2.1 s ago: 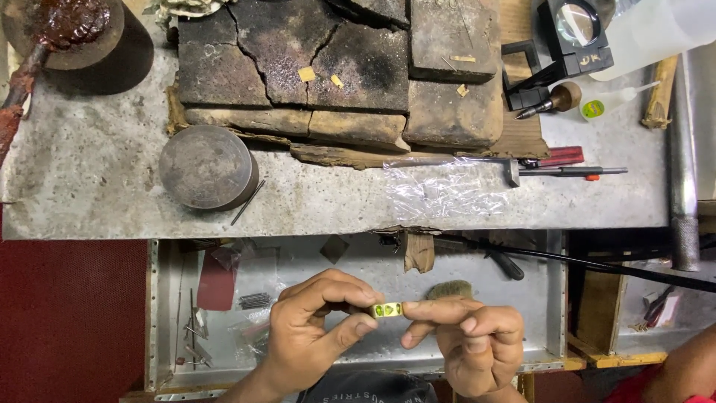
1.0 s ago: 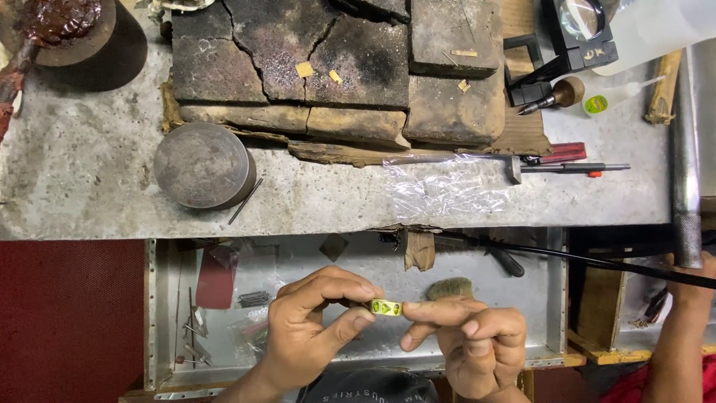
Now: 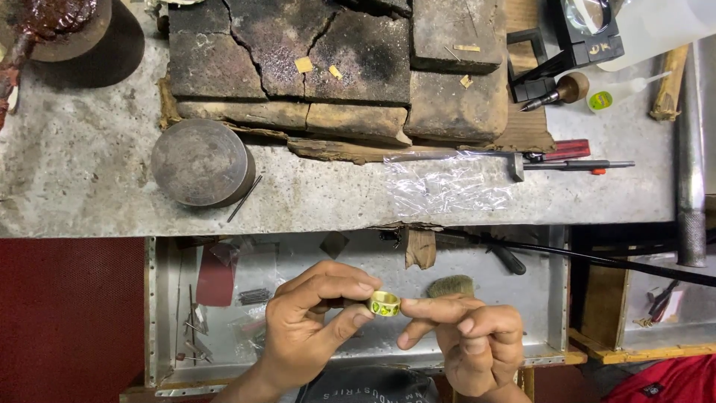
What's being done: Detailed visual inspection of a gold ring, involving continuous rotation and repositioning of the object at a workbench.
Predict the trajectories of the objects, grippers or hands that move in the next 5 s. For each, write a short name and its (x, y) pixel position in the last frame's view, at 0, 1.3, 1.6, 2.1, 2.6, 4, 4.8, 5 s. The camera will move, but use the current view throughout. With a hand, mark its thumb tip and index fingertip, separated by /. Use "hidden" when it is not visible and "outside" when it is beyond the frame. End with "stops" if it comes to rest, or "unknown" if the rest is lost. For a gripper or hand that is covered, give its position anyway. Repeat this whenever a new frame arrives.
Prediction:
left hand: (371, 313)/(369, 293) (367, 317)/(364, 296) (368, 315)/(364, 295) (387, 340)/(376, 318) (389, 331)/(361, 306) (389, 323)/(373, 285) (385, 319)/(371, 283) (384, 319)/(369, 278)
right hand: (478, 332)/(468, 331) (471, 330)/(463, 327) (472, 330)/(463, 329) (476, 316)/(467, 317) (477, 321)/(465, 319) (465, 326)/(455, 325) stops

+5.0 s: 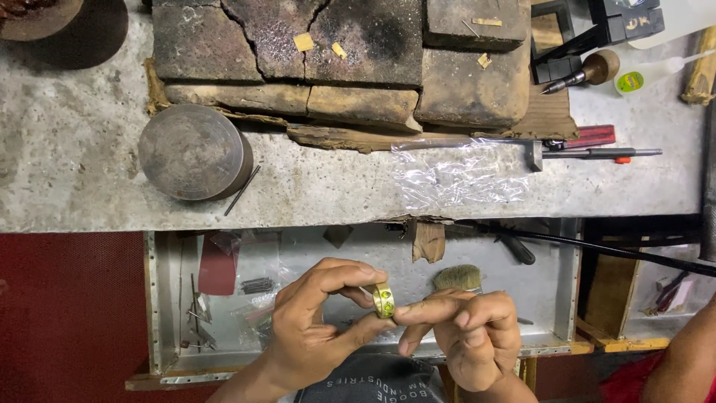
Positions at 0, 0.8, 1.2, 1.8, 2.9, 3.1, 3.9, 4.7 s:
left hand: (390, 320)/(374, 277) (392, 326)/(367, 271) (394, 328)/(366, 270) (391, 323)/(365, 271) (380, 315)/(378, 293) (382, 316)/(378, 293) (380, 316)/(381, 293) (374, 312)/(377, 289)
right hand: (472, 327)/(464, 324) (478, 329)/(465, 327) (476, 333)/(465, 331) (476, 330)/(464, 327) (483, 321)/(471, 316) (485, 319)/(471, 317) (492, 327)/(477, 323) (485, 324)/(473, 322)

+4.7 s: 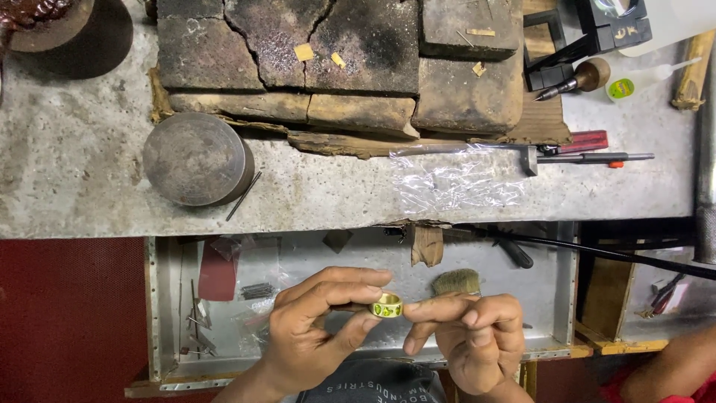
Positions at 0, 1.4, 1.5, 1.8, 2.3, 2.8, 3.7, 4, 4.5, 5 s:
left hand: (374, 315)/(377, 291) (371, 317)/(373, 295) (372, 316)/(374, 296) (375, 317)/(375, 295) (375, 317)/(377, 291) (374, 315)/(374, 293) (385, 332)/(377, 315) (384, 327)/(357, 295) (383, 325)/(353, 290) (384, 327)/(353, 287)

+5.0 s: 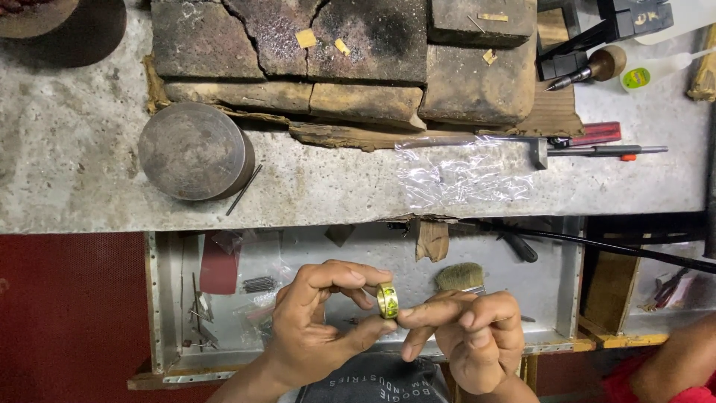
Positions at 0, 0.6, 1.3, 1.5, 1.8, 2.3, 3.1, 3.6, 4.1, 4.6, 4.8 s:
gold ring with green patterned band: (387, 301) (387, 301) (386, 300) (386, 301) (386, 304) (387, 304) (394, 314) stops
right hand: (478, 327)/(467, 325) (478, 329)/(466, 326) (476, 327)/(464, 324) (476, 328)/(464, 325) (477, 331)/(465, 328) (476, 330)/(463, 327) (488, 338)/(472, 336) stops

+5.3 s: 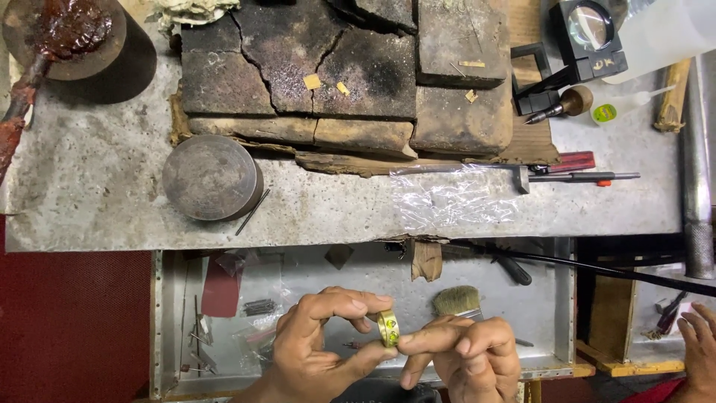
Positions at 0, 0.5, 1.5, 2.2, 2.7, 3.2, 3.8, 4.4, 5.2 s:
left hand: (391, 347)/(359, 309) (394, 351)/(359, 308) (389, 349)/(358, 311) (390, 351)/(359, 308) (393, 355)/(361, 306) (395, 352)/(362, 314) (393, 350)/(362, 310) (391, 351)/(366, 311) (386, 344)/(389, 327)

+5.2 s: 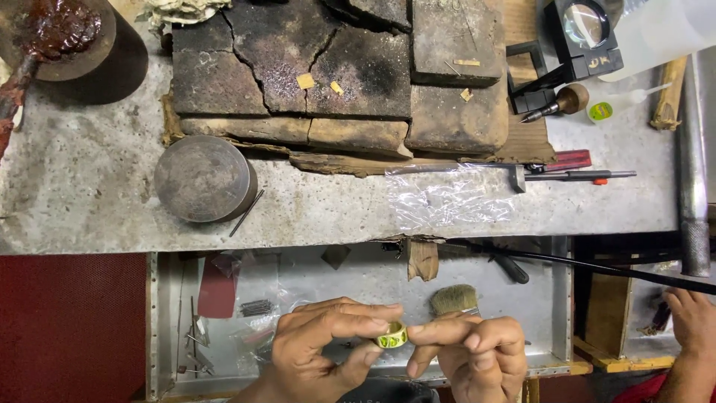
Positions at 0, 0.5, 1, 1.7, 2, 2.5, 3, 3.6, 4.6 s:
gold ring with green patterned band: (392, 335) (392, 339) (390, 342) (388, 340) (382, 335) (375, 333) (381, 337) (381, 334) (385, 328)
left hand: (380, 345)/(383, 327) (380, 349)/(384, 326) (380, 354)/(383, 336) (377, 354)/(381, 336) (368, 330)/(372, 320) (382, 358)/(378, 313) (389, 355)/(384, 310) (385, 351)/(383, 310) (378, 340)/(373, 320)
right hand: (485, 349)/(470, 345) (483, 350)/(469, 349) (478, 344)/(465, 345) (476, 343)/(463, 341) (470, 357)/(458, 358) (467, 357)/(455, 357) (463, 358)/(454, 359) (460, 355)/(452, 357) (470, 344)/(460, 341)

